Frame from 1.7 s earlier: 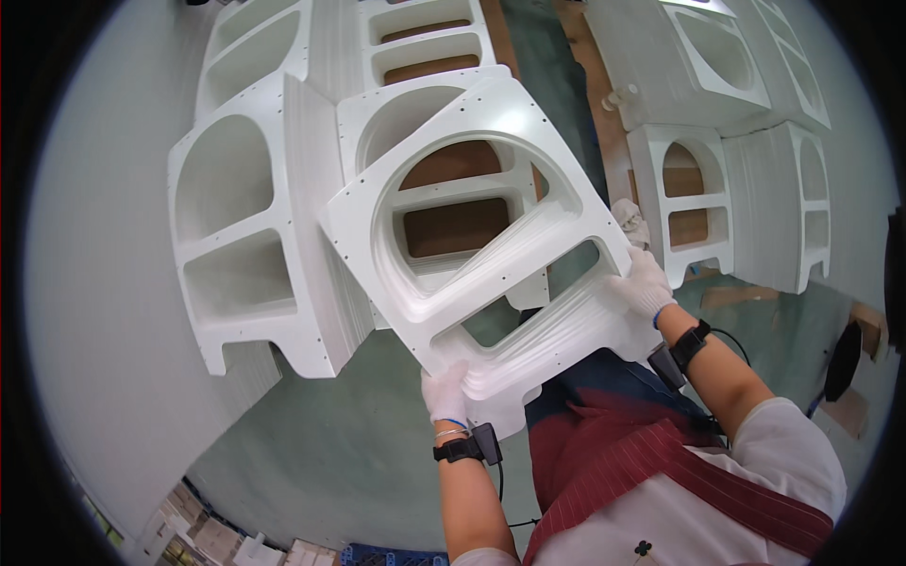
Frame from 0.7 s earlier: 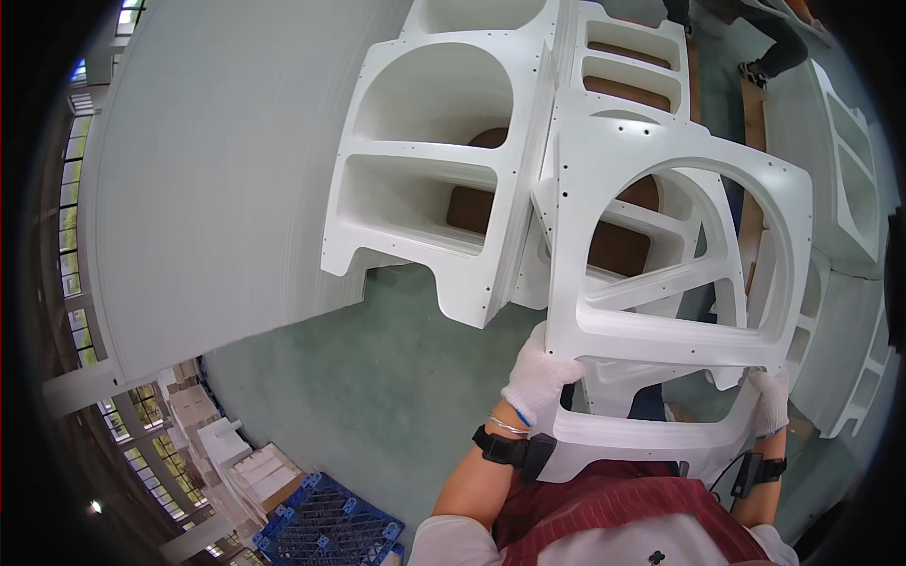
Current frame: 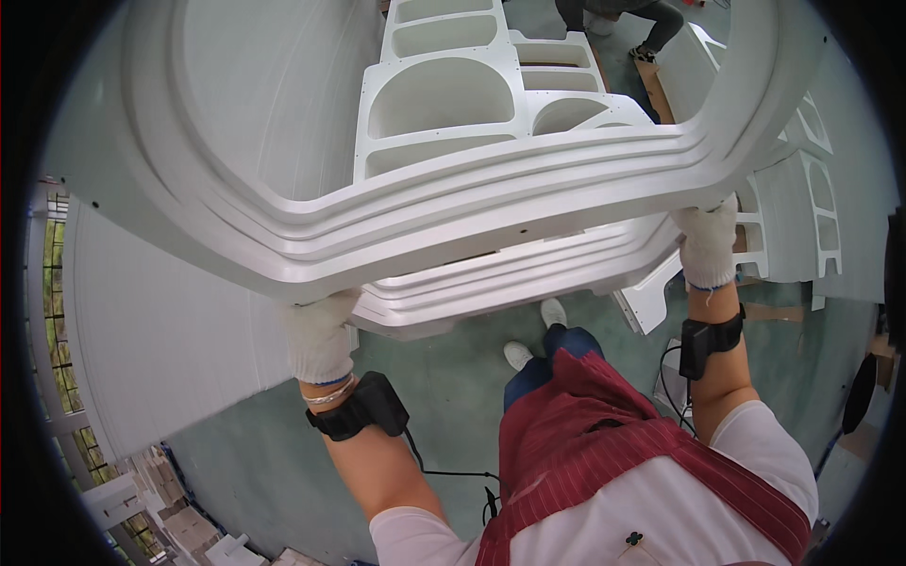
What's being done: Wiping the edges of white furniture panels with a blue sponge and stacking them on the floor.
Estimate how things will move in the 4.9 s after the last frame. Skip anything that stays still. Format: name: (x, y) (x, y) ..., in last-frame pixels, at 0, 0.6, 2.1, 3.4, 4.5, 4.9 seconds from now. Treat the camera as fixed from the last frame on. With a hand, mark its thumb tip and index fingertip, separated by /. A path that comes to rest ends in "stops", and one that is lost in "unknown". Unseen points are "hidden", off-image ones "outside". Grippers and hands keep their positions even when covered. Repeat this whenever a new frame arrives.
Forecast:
bunch of white arched cutout panels: (495, 198) (436, 209) (427, 210) (414, 228) (441, 217) (443, 226)
left hand: (350, 277)/(327, 249) (297, 255)/(275, 226) (301, 271)/(289, 242) (293, 256)/(291, 239) (353, 267)/(360, 268) (356, 269)/(356, 263)
right hand: (663, 188)/(680, 159) (580, 203)/(600, 178) (567, 228)/(580, 205) (572, 222)/(586, 197) (544, 227)/(552, 227) (544, 230)/(557, 234)

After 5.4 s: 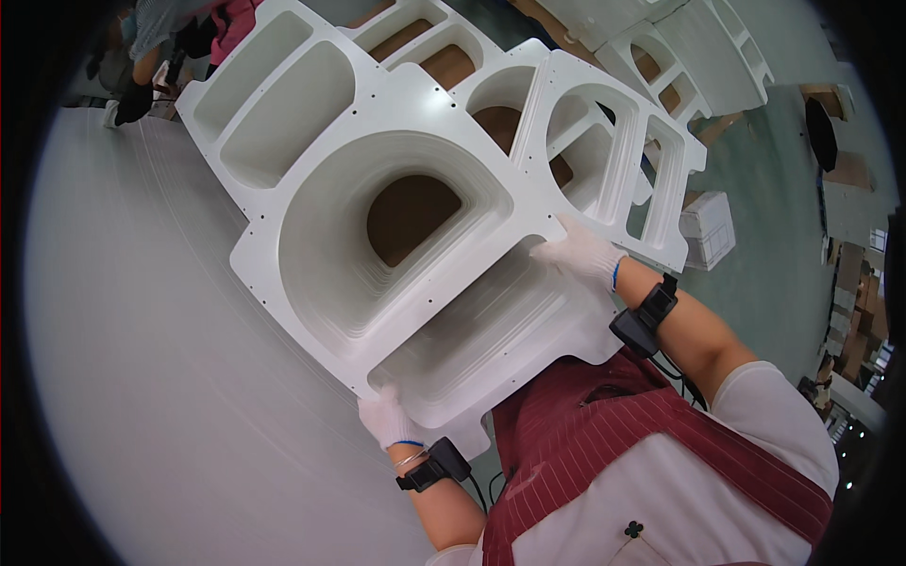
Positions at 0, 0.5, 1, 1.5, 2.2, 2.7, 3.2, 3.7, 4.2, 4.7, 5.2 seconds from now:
bunch of white arched cutout panels: (432, 297) (431, 300) (438, 298) (437, 297) (459, 247) (507, 210) (464, 220) (441, 233) (418, 256) (425, 268) (451, 266)
left hand: (390, 383)/(377, 375) (399, 394)/(394, 387) (414, 405)/(413, 402) (411, 407)/(392, 409) (522, 360)/(508, 340) (519, 351)/(495, 338) (511, 358)/(494, 334) (495, 350)/(490, 333) (504, 353)/(492, 335) (520, 366)/(506, 332) (580, 321)/(551, 298)
right hand: (538, 252)/(549, 225) (581, 285)/(582, 251) (568, 284)/(574, 256) (572, 285)/(572, 264) (585, 331)/(586, 312) (573, 332)/(574, 317) (557, 367)/(552, 349) (492, 342)/(473, 342) (493, 337)/(475, 342) (559, 365)/(537, 350) (618, 304)/(579, 310)

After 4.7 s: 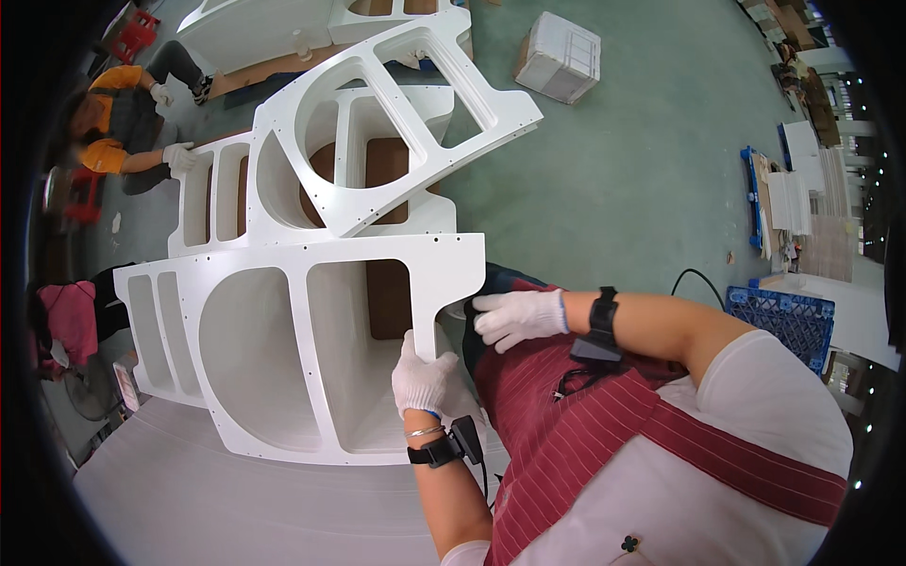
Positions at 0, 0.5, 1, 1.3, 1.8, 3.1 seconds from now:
bunch of white arched cutout panels: (309, 354) (304, 345) (304, 335) (302, 311) (304, 289) (328, 360)
left hand: (450, 350)/(422, 332) (455, 272)/(426, 273) (456, 277)/(431, 290) (452, 276)/(435, 272) (381, 360)/(364, 359) (434, 437)/(440, 422)
right hand: (479, 321)/(468, 318) (474, 222)/(463, 255) (466, 242)/(452, 263) (462, 252)/(454, 277) (454, 228)/(460, 213) (443, 248)/(454, 235)

